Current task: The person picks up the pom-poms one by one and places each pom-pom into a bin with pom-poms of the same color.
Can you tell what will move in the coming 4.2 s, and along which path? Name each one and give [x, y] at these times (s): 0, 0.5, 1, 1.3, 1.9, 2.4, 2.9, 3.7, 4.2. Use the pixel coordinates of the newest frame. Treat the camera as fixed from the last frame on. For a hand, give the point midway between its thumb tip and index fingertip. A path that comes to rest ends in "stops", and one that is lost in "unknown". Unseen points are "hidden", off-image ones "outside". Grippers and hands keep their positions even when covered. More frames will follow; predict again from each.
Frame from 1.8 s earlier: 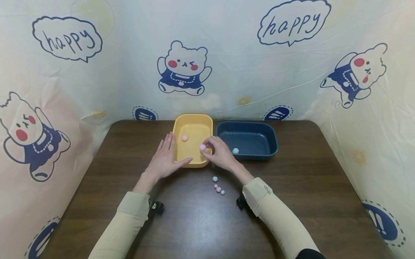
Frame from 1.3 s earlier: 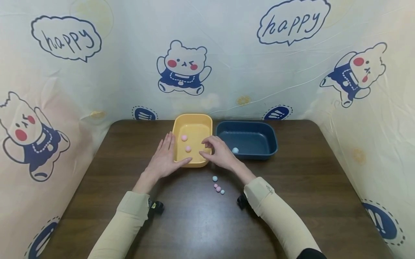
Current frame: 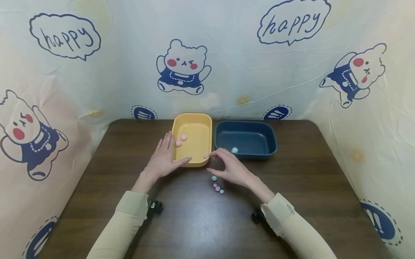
medium pink pom-pom: [218, 189] [218, 189] [218, 189] [218, 189] [218, 189] [218, 188] [218, 187] [216, 178] [214, 170]
right hand: [202, 165] [208, 173] [208, 180] [209, 183] [210, 187] [210, 189] [210, 189] [209, 180] [207, 172]

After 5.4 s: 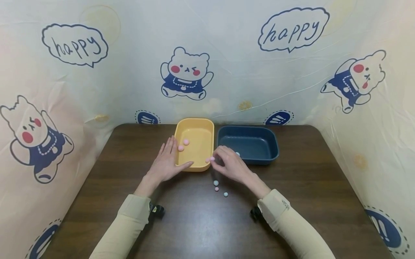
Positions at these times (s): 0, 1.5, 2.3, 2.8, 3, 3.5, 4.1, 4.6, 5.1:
medium pink pom-pom: [212, 159] [206, 152] [205, 152] hidden hidden hidden hidden hidden hidden
right hand: [205, 161] [199, 154] [197, 154] [197, 154] [199, 153] [202, 155] [203, 160] [202, 167] [203, 171]

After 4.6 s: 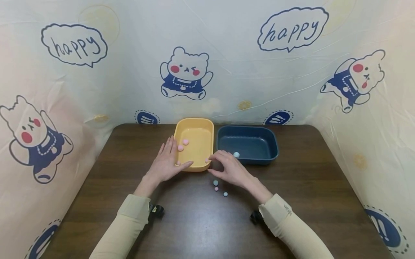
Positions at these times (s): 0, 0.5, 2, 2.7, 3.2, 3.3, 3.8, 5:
right hand: [202, 166] [203, 171] [209, 189] [210, 190] [209, 190] [209, 190] [210, 191] [210, 184]

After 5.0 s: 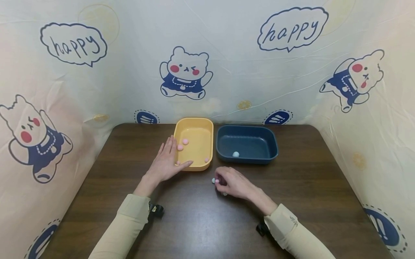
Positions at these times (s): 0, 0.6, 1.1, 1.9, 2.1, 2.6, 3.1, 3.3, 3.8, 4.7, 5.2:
small pink pom-pom: [217, 181] [216, 170] [212, 160] [207, 152] [206, 151] [204, 150] hidden hidden hidden hidden hidden
right hand: [210, 183] [208, 171] [205, 163] [200, 154] [199, 153] [198, 152] [196, 152] [196, 156] [196, 168] [208, 179] [214, 185]

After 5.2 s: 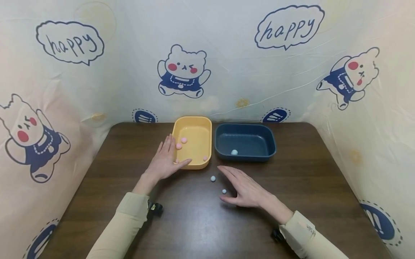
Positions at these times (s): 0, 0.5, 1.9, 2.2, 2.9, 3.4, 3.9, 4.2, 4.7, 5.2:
small blue pom-pom: [224, 191] [224, 191] [224, 191] [224, 190] [233, 180] [240, 164] [246, 147] [247, 144] [248, 139] [247, 151]
right hand: [213, 183] [215, 186] [217, 193] [217, 192] [225, 180] [233, 165] [240, 148] [241, 145] [242, 140] [242, 139]

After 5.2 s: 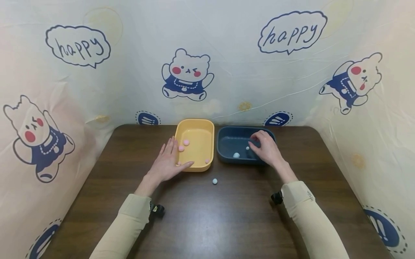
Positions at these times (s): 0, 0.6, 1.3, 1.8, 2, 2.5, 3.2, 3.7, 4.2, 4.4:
medium blue pom-pom: [215, 181] [215, 181] [215, 181] [215, 181] [215, 181] [215, 181] [215, 181] [220, 178] [224, 170] [227, 167]
right hand: [244, 142] [239, 144] [225, 156] [214, 170] [210, 176] [206, 180] [207, 183] [212, 180] [217, 172] [221, 168]

